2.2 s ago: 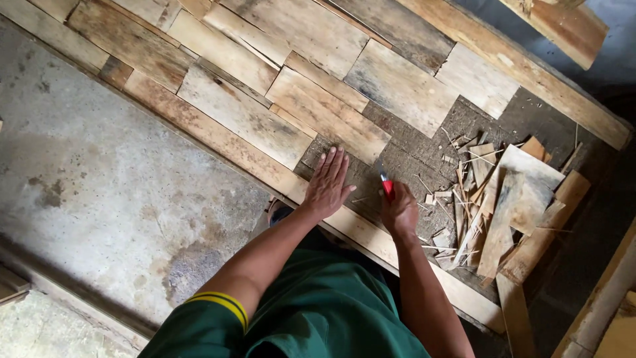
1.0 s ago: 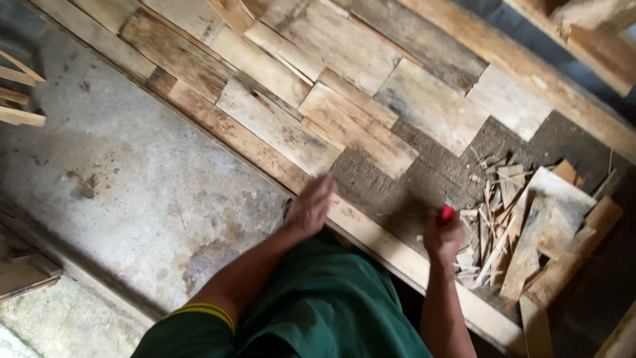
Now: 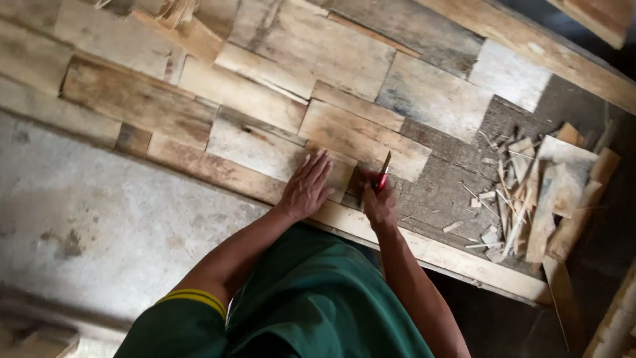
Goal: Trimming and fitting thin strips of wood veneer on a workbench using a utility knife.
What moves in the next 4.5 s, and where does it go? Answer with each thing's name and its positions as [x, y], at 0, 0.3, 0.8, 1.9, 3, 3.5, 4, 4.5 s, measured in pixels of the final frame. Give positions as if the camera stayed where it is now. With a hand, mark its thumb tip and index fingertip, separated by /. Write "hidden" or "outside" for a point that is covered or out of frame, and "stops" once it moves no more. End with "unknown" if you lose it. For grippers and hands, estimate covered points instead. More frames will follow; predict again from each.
red utility knife: [381, 179] [426, 205] [537, 259] [583, 219] [606, 218] [626, 228] [604, 230] [602, 213]
orange rectangular veneer piece: [567, 136] [567, 136] [567, 136] [567, 136] [567, 136] [567, 136] [545, 166] [507, 164]
large stained square veneer sheet: [564, 173] [564, 173] [564, 173] [564, 173] [615, 173] outside [622, 185] [622, 167]
narrow grayish veneer slat: [543, 215] [543, 215] [543, 215] [611, 198] outside outside [591, 224] [591, 224]
left hand: [333, 188]/[329, 159] [360, 216]/[362, 181] [436, 242]/[445, 208] [502, 215]/[499, 203] [529, 212]/[523, 206] [500, 197]/[499, 192] [529, 195]/[521, 184] [481, 188]/[481, 185]
right hand: [366, 183]/[366, 173] [407, 203]/[409, 196] [519, 252]/[532, 252] [569, 214]/[582, 221] [598, 218]/[610, 210] [616, 218]/[622, 220] [591, 216]/[596, 216] [590, 200]/[594, 199]

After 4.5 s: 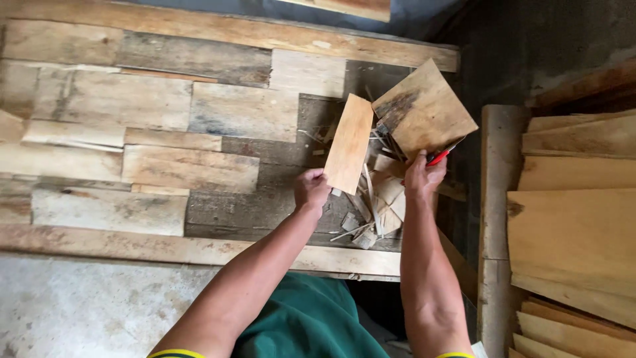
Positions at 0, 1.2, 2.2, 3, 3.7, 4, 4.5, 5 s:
red utility knife: [439, 157] [301, 121] [294, 192] [287, 216] [300, 209] stops
orange rectangular veneer piece: [349, 143] [178, 155] [218, 140] [242, 177] [251, 215] stops
large stained square veneer sheet: [424, 110] [395, 109] stops
left hand: [327, 174]/[328, 171] [186, 212]/[183, 206] [209, 200]/[207, 194] [269, 222]/[266, 221] [230, 275]/[209, 249] [235, 266]/[208, 240] stops
right hand: [423, 149]/[429, 147] [304, 125]/[303, 119] [295, 192]/[298, 197] [264, 223]/[269, 215] [287, 218]/[291, 211] [286, 220]/[291, 212] stops

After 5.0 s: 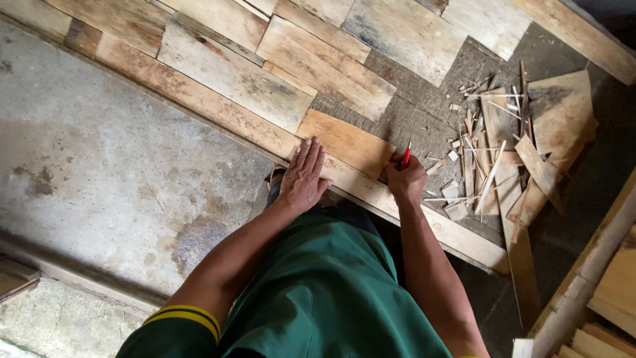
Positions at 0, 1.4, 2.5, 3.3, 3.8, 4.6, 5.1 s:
red utility knife: [406, 157] [405, 154] [334, 121] [325, 117] [326, 116] [327, 121] [344, 128]
orange rectangular veneer piece: [346, 142] [349, 142] [335, 130] [328, 132] [332, 140] [329, 141] [334, 140]
left hand: [331, 182]/[321, 145] [336, 171]/[326, 144] [329, 144]/[324, 131] [336, 151]/[309, 125] [341, 157]/[305, 125] stops
right hand: [388, 163]/[396, 162] [390, 156]/[400, 155] [338, 132]/[336, 117] [339, 125]/[329, 109] [336, 121]/[326, 110] [340, 130]/[331, 116] [353, 131]/[343, 121]

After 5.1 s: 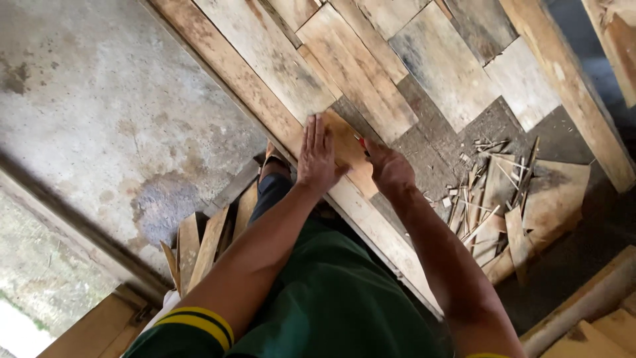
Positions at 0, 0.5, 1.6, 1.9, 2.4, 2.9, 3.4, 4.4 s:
red utility knife: [364, 144] [369, 150] [386, 172] [394, 179] [403, 191] [407, 180] [348, 127] [349, 123]
right hand: [372, 151]/[365, 137] [378, 159]/[372, 147] [394, 182]/[390, 175] [405, 190]/[398, 176] [411, 203]/[404, 191] [410, 191]/[405, 178] [354, 137]/[354, 120] [359, 135]/[357, 129]

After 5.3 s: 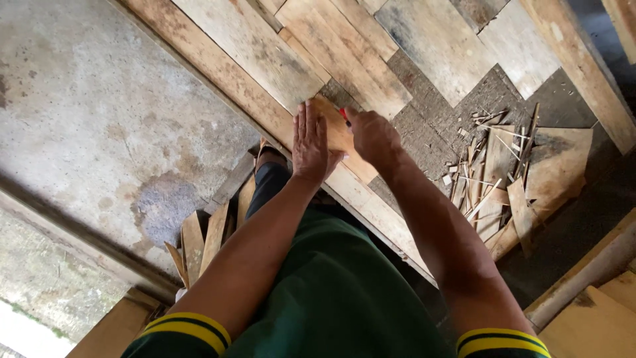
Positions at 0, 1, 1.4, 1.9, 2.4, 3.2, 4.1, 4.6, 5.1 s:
red utility knife: [343, 113] [338, 111] [337, 108] [338, 112] [349, 123] [411, 181] [417, 165] [456, 221] [444, 221]
orange rectangular veneer piece: [342, 138] [338, 140] [341, 140] [340, 140] [342, 139] [350, 140] [352, 144] stops
thin tapered veneer sliver: hidden hidden hidden hidden hidden hidden [403, 139] [493, 184] [483, 187]
left hand: [344, 156]/[321, 113] [343, 157]/[320, 117] [343, 156]/[320, 114] [342, 157]/[319, 114] [342, 155]/[317, 112] [345, 157]/[319, 111] [345, 159]/[322, 112] [349, 160]/[323, 110] [327, 145]/[303, 104]
right hand: [356, 127]/[350, 113] [346, 121]/[344, 106] [357, 124]/[347, 102] [355, 126]/[346, 111] [365, 132]/[352, 117] [423, 192]/[413, 179] [410, 169]/[410, 166] [441, 208]/[441, 211] [430, 207]/[433, 209]

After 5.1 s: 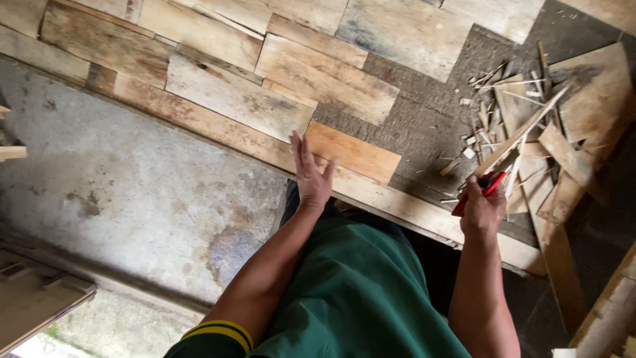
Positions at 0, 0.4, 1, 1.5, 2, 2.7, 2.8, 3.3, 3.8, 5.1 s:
red utility knife: [492, 184] [458, 186] [395, 186] [388, 183] [388, 177] [560, 227] [556, 225] [523, 225] outside [436, 140]
thin tapered veneer sliver: [521, 133] [473, 147] [366, 136] [352, 141] [360, 129] [579, 151] stops
left hand: [338, 159]/[302, 134] [305, 156]/[298, 130] [367, 145]/[370, 139] [352, 138]/[350, 138] [359, 147]/[358, 148] [347, 138]/[358, 161] [352, 143]/[357, 162] [365, 166]/[364, 163] [357, 163]/[356, 159] [296, 152]/[295, 152]
right hand: [470, 176]/[475, 177] [440, 183]/[438, 185] [378, 186]/[380, 185] [372, 183]/[373, 184] [372, 174]/[374, 174] [554, 207]/[560, 211] [551, 209]/[558, 213] [513, 205]/[508, 211] outside [417, 147]/[429, 134]

